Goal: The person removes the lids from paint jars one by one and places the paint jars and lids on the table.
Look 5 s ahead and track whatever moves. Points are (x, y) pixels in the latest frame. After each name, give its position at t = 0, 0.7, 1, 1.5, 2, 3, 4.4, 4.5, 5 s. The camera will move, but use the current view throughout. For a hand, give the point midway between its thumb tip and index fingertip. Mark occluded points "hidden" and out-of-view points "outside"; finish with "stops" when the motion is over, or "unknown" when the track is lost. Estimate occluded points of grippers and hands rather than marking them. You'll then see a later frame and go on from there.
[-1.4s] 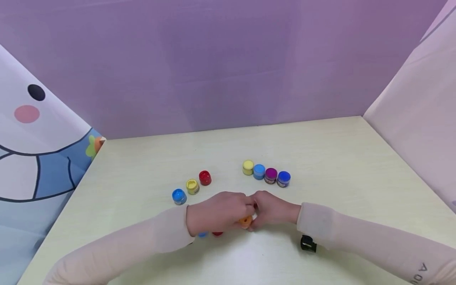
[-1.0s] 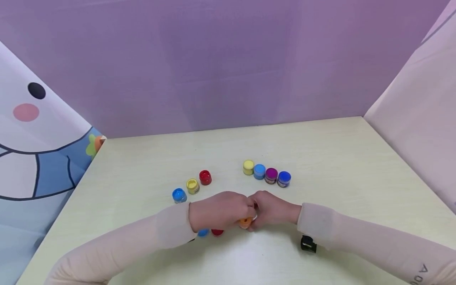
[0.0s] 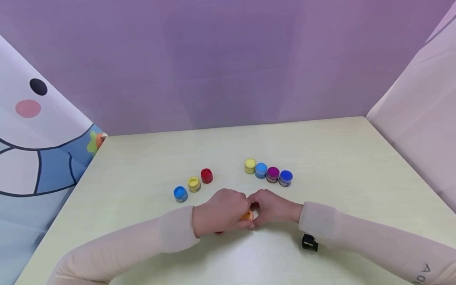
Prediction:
orange jar lid: (248, 215) (247, 220) (248, 218) (249, 215) (247, 221) (247, 218) (230, 212) (229, 213) (233, 226)
left hand: (246, 221) (247, 223) (248, 220) (250, 221) (247, 222) (247, 222) (230, 215) (229, 217) (234, 228)

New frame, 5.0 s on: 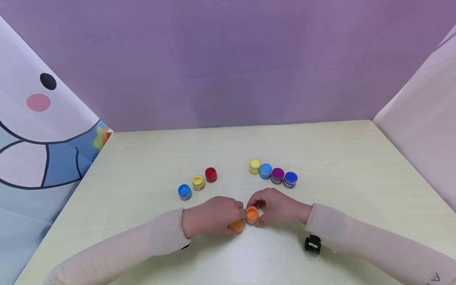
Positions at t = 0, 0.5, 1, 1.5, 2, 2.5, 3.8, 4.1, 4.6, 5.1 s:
orange paint jar: (252, 215) (253, 214) (254, 215) (253, 218) (244, 198) (230, 171) (224, 167) stops
left hand: (237, 228) (240, 231) (256, 216) (256, 217) (243, 201) (229, 174) (223, 168) (222, 173) (224, 179) unknown
right hand: (250, 219) (251, 217) (250, 215) (251, 216) (252, 211) (255, 209) (280, 180) (285, 179) (286, 179) unknown

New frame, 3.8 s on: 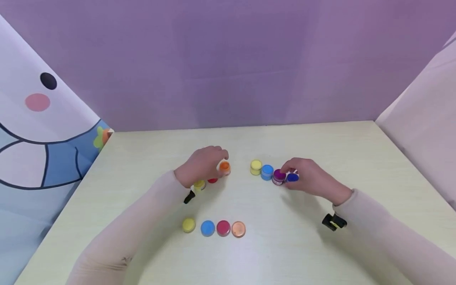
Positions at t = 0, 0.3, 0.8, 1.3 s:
left hand: (224, 169) (223, 174) (226, 180) unknown

